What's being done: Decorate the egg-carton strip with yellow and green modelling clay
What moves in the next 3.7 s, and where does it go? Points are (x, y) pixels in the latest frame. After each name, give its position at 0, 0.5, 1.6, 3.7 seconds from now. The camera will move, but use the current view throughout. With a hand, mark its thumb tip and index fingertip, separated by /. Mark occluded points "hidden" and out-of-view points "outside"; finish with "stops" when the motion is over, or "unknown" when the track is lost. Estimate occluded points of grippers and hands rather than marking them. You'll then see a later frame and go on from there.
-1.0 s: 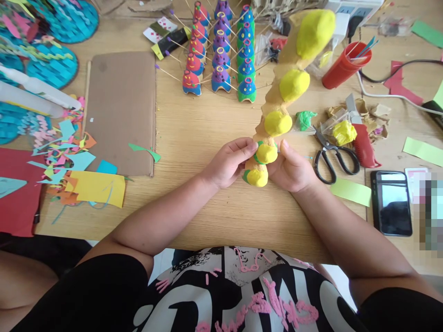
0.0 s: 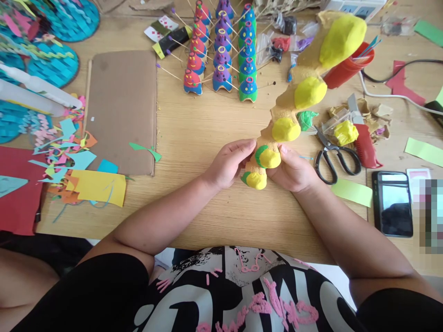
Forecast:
left hand: (257, 132)/(256, 158) (263, 143)/(258, 159) (262, 136)/(259, 155) unknown

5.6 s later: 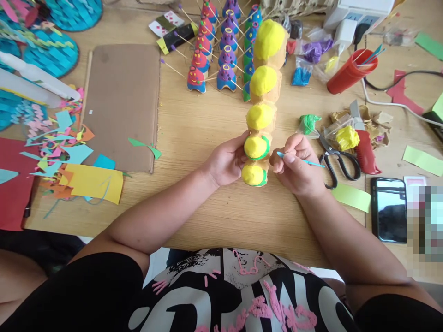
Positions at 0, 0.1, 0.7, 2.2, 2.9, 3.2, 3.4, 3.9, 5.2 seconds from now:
thin blue sculpting tool: (302, 160) (299, 160) (293, 156) (290, 155) (288, 157) (287, 158) (288, 159) (287, 160) (286, 162)
left hand: (252, 120)/(257, 143) (251, 121)/(257, 142) (254, 130)/(255, 146) (253, 131)/(267, 134) (252, 129)/(270, 129) (254, 129)/(269, 133) (254, 128)/(269, 130) (254, 128)/(267, 131) (252, 125)/(268, 127)
right hand: (287, 152)/(289, 153) (281, 156)/(286, 159) (276, 157)/(278, 158) (267, 158)/(272, 156) (265, 159)/(273, 155) (264, 159)/(271, 156) (264, 160)/(272, 156) (262, 160)/(269, 158) (261, 163)/(270, 161)

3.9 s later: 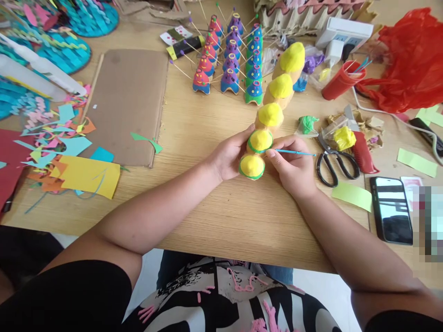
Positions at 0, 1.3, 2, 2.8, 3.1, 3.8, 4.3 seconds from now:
thin blue sculpting tool: (291, 152) (289, 154) (291, 153) (291, 168) (290, 172) (292, 172) (293, 165)
right hand: (265, 151)/(272, 152) (265, 155)/(272, 155) (269, 151)/(275, 152) (265, 156)/(269, 158) (264, 159)/(267, 161) (265, 161)/(269, 163) (264, 158)/(270, 159)

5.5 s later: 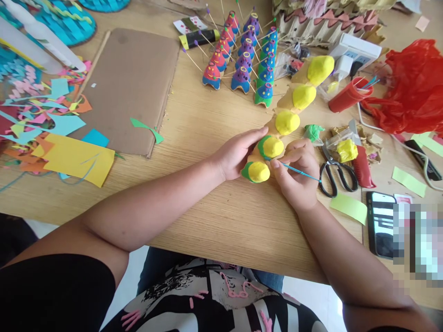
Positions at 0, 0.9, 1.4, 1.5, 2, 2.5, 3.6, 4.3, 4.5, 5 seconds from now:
egg-carton strip with yellow and green clay: (285, 122) (285, 123) (286, 124) (286, 124) (286, 124) (286, 124) (289, 127) (281, 115) (283, 116) (318, 110)
thin blue sculpting tool: (299, 172) (294, 175) (294, 176) (295, 177) (296, 177) (294, 175) (295, 177) (318, 171) (312, 171) hidden
left hand: (270, 119)/(278, 136) (271, 122)/(269, 138) (272, 123)/(268, 139) (273, 122)/(267, 140) (273, 122)/(267, 140) (271, 122)/(266, 140) (278, 124)/(268, 143) (275, 119)/(272, 134) (273, 121)/(270, 139) (266, 123)/(272, 129)
right hand: (270, 161)/(278, 166) (266, 161)/(277, 167) (267, 162)/(275, 168) (267, 163)/(275, 168) (268, 161)/(276, 168) (265, 162)/(275, 167) (268, 162)/(276, 170) (306, 140)/(286, 149) (295, 143)/(277, 152) (312, 133)/(288, 136)

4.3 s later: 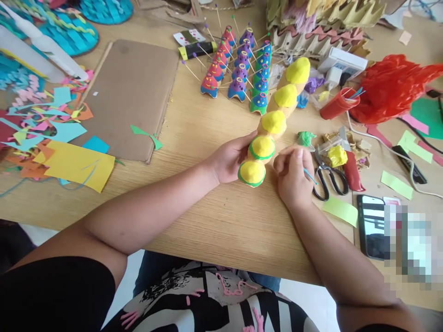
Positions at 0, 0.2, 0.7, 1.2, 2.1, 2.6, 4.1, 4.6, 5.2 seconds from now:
egg-carton strip with yellow and green clay: (273, 124) (275, 125) (307, 120) (309, 119) (306, 118) (305, 119) (301, 121) (306, 119) (306, 120)
small piece of green clay: hidden hidden (253, 151) (253, 139) (262, 141) (270, 151) (271, 150) (267, 143) (255, 138)
left hand: (268, 128)/(265, 141) (266, 129)/(264, 145) (260, 130)/(266, 136) (260, 140)/(253, 122) (265, 142)/(260, 131) (275, 153)/(263, 143) (279, 154)/(266, 150) (273, 147)/(265, 136) (262, 125)/(252, 142)
right hand: (297, 147)/(279, 155) (286, 150)/(271, 158) (302, 141)/(281, 143) (308, 134)/(289, 138) (305, 137)/(288, 138) (306, 136)/(286, 139) (298, 139)/(283, 143) (304, 136)/(293, 141) (302, 139)/(290, 142)

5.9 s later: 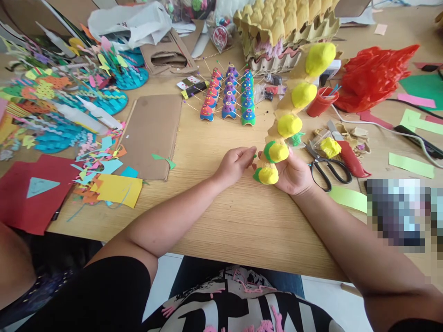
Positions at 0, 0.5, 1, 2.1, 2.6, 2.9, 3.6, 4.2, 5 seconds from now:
small piece of green clay: (255, 154) (255, 156) (255, 158) (256, 158) (247, 150) (247, 151) (250, 141) (252, 142) hidden
left hand: (260, 144)/(247, 165) (262, 148)/(249, 168) (257, 143)/(254, 163) (256, 142)/(248, 163) (248, 132)/(251, 153) (248, 128)/(247, 153) (250, 141)/(253, 137) (253, 143)/(252, 137) (254, 140)/(248, 142)
right hand: (283, 143)/(271, 146) (285, 145)/(271, 147) (282, 146)/(271, 147) (282, 145)/(271, 148) (288, 135)/(278, 142) stops

